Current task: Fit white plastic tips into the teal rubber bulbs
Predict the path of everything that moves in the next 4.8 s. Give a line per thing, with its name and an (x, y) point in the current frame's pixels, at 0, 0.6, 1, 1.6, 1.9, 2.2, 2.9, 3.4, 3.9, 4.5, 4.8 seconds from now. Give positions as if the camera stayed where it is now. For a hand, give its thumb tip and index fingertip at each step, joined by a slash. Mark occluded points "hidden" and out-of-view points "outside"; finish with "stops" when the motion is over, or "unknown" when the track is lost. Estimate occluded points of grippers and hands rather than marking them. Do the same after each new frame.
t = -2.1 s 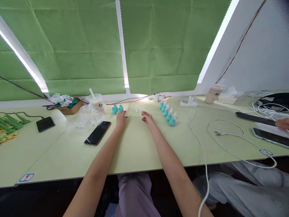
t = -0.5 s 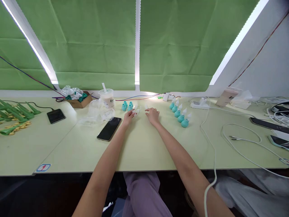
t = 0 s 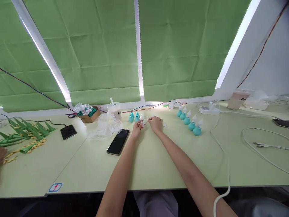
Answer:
white plastic collar piece: (143, 124) (155, 128) (155, 128) (156, 128) (156, 127) (157, 128) (148, 126) (155, 129) stops
left hand: (144, 122)/(144, 121) (157, 127)/(157, 125) (156, 127)/(157, 124) (156, 125)/(157, 123) (157, 125)/(157, 122) (157, 126)/(158, 123) (147, 123)/(147, 123) (156, 127)/(156, 125) (159, 128)/(159, 126) stops
right hand: (149, 120)/(149, 121) (157, 124)/(156, 125) (156, 126)/(155, 126) (156, 126)/(154, 123) (157, 124)/(155, 121) (156, 125)/(155, 121) (163, 150)/(158, 145) (158, 132)/(158, 132) (159, 127)/(157, 128) (158, 128)/(156, 125) (158, 127)/(156, 123)

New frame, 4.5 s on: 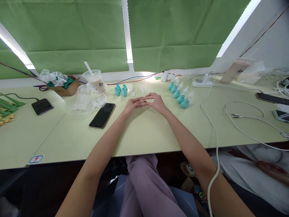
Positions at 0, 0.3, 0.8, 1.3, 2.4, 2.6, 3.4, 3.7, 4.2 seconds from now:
white plastic collar piece: (143, 103) (142, 102) (138, 100) (139, 101) (142, 104) (144, 107) (144, 104) (147, 98) (148, 96)
white plastic tip: hidden hidden (153, 101) (152, 100) (145, 104) (147, 107) (147, 102) (149, 98) (151, 96)
left hand: (144, 100)/(145, 98) (144, 100)/(144, 98) (139, 97)/(142, 97) (142, 101)/(143, 99) (146, 105)/(141, 105) (145, 108)/(142, 108) (142, 104)/(137, 95) (125, 93)/(124, 90) (127, 88)/(125, 83)
right hand: (143, 102)/(141, 98) (143, 101)/(141, 97) (152, 102)/(151, 101) (149, 101)/(149, 101) (146, 104)/(146, 103) (147, 108)/(146, 107) (146, 102)/(145, 100) (149, 96)/(147, 96) (147, 96)/(146, 96)

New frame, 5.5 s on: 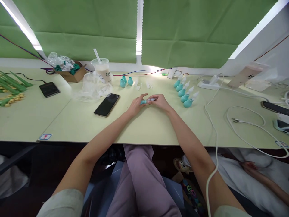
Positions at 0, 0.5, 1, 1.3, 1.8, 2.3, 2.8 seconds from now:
white plastic collar piece: (149, 101) (147, 102) (144, 90) (144, 89) (162, 83) (163, 84) (168, 72)
white plastic tip: (153, 99) (149, 100) (146, 85) (145, 85) (164, 79) (165, 80) (169, 69)
teal rubber bulb: (143, 102) (143, 103) (142, 94) (144, 95) (160, 89) (160, 90) (167, 78)
left hand: (146, 104)/(147, 95) (146, 105)/(148, 96) (144, 94)/(142, 87) (145, 96)/(139, 91) (129, 86)/(131, 88) (132, 87)/(135, 92) (134, 90)/(137, 95)
right hand: (148, 103)/(147, 101) (145, 103)/(145, 102) (146, 95)/(148, 88) (141, 99)/(141, 90) (156, 90)/(156, 88) (157, 88)/(157, 89) (164, 80)/(167, 78)

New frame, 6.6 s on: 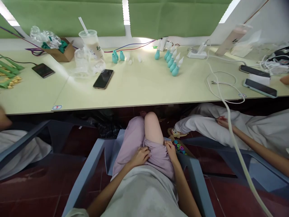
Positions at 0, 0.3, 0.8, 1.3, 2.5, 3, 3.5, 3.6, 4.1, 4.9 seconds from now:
left hand: (150, 155)/(151, 157) (135, 117)/(136, 116) unknown
right hand: (165, 141)/(163, 144) (167, 130)/(163, 127) unknown

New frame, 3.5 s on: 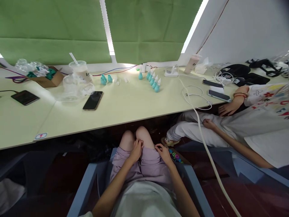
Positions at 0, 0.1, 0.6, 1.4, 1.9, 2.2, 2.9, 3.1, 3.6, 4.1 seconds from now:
white plastic tip: (117, 83) (117, 83) (117, 83) (117, 83) (117, 83) (117, 83) (115, 85) (116, 88) (119, 90) (127, 86)
left hand: (142, 147)/(144, 145) (143, 152)/(144, 150) (137, 165)/(138, 168) (113, 149)/(117, 149) (121, 88)/(124, 89) (118, 90)/(121, 91) (117, 86)/(116, 85) (117, 88)/(116, 86) (119, 90)/(117, 89) (113, 87)/(108, 83)

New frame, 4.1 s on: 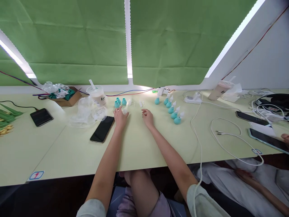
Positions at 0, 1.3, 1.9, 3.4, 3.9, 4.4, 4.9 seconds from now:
white plastic tip: (143, 111) (147, 105) (143, 108) (145, 117) (147, 118) stops
white plastic collar piece: (125, 110) (134, 112) (138, 114) (143, 117) (145, 118) stops
left hand: (127, 112)/(122, 106) (135, 112)/(136, 110) (139, 117)/(139, 111) (143, 117)/(143, 116) (144, 119)/(144, 117) stops
right hand: (144, 113)/(141, 111) (147, 106)/(147, 104) (143, 108)/(142, 108) (145, 115)/(144, 115) (146, 118)/(146, 117) stops

